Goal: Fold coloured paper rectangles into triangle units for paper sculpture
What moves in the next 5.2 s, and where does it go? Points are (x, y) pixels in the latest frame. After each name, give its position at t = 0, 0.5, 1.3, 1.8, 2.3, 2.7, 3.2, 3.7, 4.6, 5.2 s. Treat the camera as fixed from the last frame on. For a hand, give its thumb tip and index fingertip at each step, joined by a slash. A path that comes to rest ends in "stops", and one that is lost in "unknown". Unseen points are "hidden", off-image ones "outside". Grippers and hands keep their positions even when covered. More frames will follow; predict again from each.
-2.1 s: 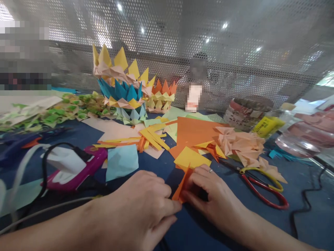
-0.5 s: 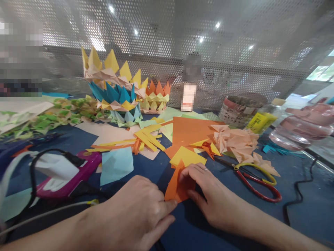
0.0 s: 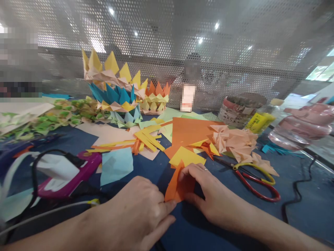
small folded orange paper: (178, 185) (179, 185) (180, 183) (179, 177) (180, 183) (178, 198) (177, 198) stops
left hand: (171, 215)/(167, 218) (171, 215)/(164, 223) (168, 192)/(172, 196) (173, 203)/(173, 202) (177, 205)/(177, 208) (175, 207)/(175, 210) (173, 207)/(167, 210) (177, 210)/(172, 212) (177, 210)/(172, 214) (174, 210)/(175, 207)

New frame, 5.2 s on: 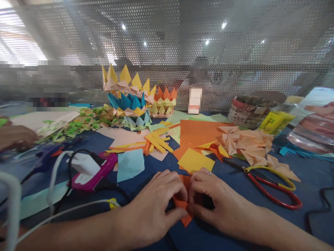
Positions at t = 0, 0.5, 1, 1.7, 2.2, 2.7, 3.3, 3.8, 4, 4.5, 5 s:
small folded orange paper: (184, 199) (184, 200) (183, 198) (183, 197) (184, 196) (184, 197) (183, 197) (181, 192) (181, 192) (185, 194) (185, 193)
left hand: (182, 209)/(183, 206) (179, 205)/(182, 198) (179, 207)/(179, 195) (181, 209)/(177, 201) (183, 207)/(177, 207) (182, 205)/(174, 202) (176, 200)/(186, 205) (184, 232)/(190, 219) (175, 231)/(190, 221) (177, 227)/(191, 220) (180, 224)/(188, 216)
right hand: (192, 205)/(195, 209) (191, 206)/(193, 208) (191, 204)/(194, 206) (190, 201)/(193, 204) (186, 201)/(192, 203) (186, 197)/(190, 198) (185, 196)/(190, 199) (184, 198)/(191, 199) (184, 200)/(187, 195) (198, 184)/(190, 183) (193, 190)/(189, 180)

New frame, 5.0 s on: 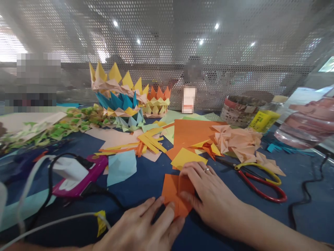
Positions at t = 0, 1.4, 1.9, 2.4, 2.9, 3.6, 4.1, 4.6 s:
small folded orange paper: (177, 193) (186, 201) (180, 189) (182, 190) (179, 189) (178, 187) (179, 187) (176, 185)
left hand: (170, 226)/(180, 216) (165, 195)/(178, 208) (167, 189)/(177, 199) (174, 189)/(177, 204) (175, 190)/(177, 199) (173, 190)/(174, 196) (173, 192)/(177, 199) (175, 213)/(185, 205)
right hand: (185, 190)/(181, 179) (195, 179)/(187, 187) (194, 185)/(186, 195) (195, 196)/(185, 202) (184, 198)/(189, 198) (180, 194)/(188, 195) (181, 194)/(188, 192) (182, 189)/(189, 192)

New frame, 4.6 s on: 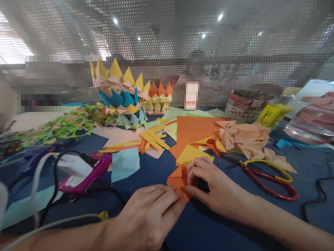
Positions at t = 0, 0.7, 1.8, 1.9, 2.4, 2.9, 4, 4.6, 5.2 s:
small folded orange paper: (180, 183) (182, 182) (182, 184) (183, 185) (179, 182) (185, 189) (180, 182) (180, 186) (178, 186)
left hand: (180, 212)/(190, 203) (180, 223)/(189, 208) (164, 216)/(185, 216) (165, 211)/(186, 210) (163, 172)/(184, 166) (171, 178)/(189, 179) (176, 187)/(172, 197) (176, 195)/(173, 202) (171, 192)/(168, 199)
right hand: (187, 186)/(194, 189) (188, 184)/(191, 182) (199, 181)/(192, 182) (199, 181)/(192, 183) (194, 175)/(190, 174) (191, 179)/(187, 177) (191, 192)/(190, 199) (188, 197)/(191, 207) (187, 193)/(191, 203)

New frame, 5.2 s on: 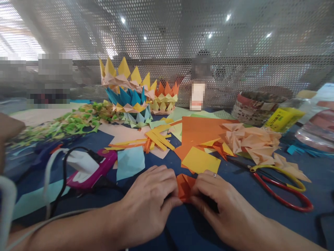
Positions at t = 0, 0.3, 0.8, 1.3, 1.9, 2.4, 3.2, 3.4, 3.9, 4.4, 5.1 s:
small folded orange paper: (185, 188) (185, 189) (183, 189) (183, 188) (183, 188) (187, 190) (187, 191) (187, 191) (186, 191) (192, 213) (187, 204)
left hand: (177, 194)/(174, 201) (173, 198)/(172, 203) (165, 195)/(171, 204) (158, 202)/(189, 204) (154, 216)/(175, 209) (158, 210)/(181, 205) unknown
right hand: (194, 197)/(198, 208) (193, 200)/(200, 206) (192, 191)/(199, 201) (192, 190)/(198, 201) (194, 191)/(195, 196) (201, 190)/(189, 181) (194, 181)/(189, 177) (193, 185)/(190, 180) (197, 186)/(193, 184) (199, 187)/(192, 192) (195, 210)/(189, 210)

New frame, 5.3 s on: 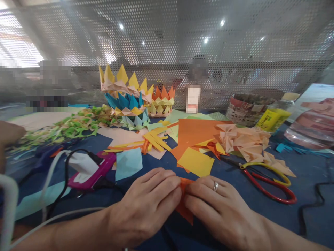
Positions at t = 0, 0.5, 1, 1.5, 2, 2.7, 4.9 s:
small folded orange paper: (184, 200) (185, 197) (180, 190) (180, 189) (179, 187) (178, 188) (175, 187)
left hand: (173, 194)/(180, 194) (175, 194)/(183, 194) (175, 194)/(183, 195) (176, 197)/(178, 206) (175, 185)/(174, 194) (172, 185)/(171, 193) (163, 201)/(164, 216)
right hand: (192, 200)/(188, 210) (191, 189)/(188, 199) (186, 196)/(187, 202) (187, 197)/(194, 201) (186, 189)/(192, 195) (190, 190)/(193, 191) (192, 188)/(186, 184)

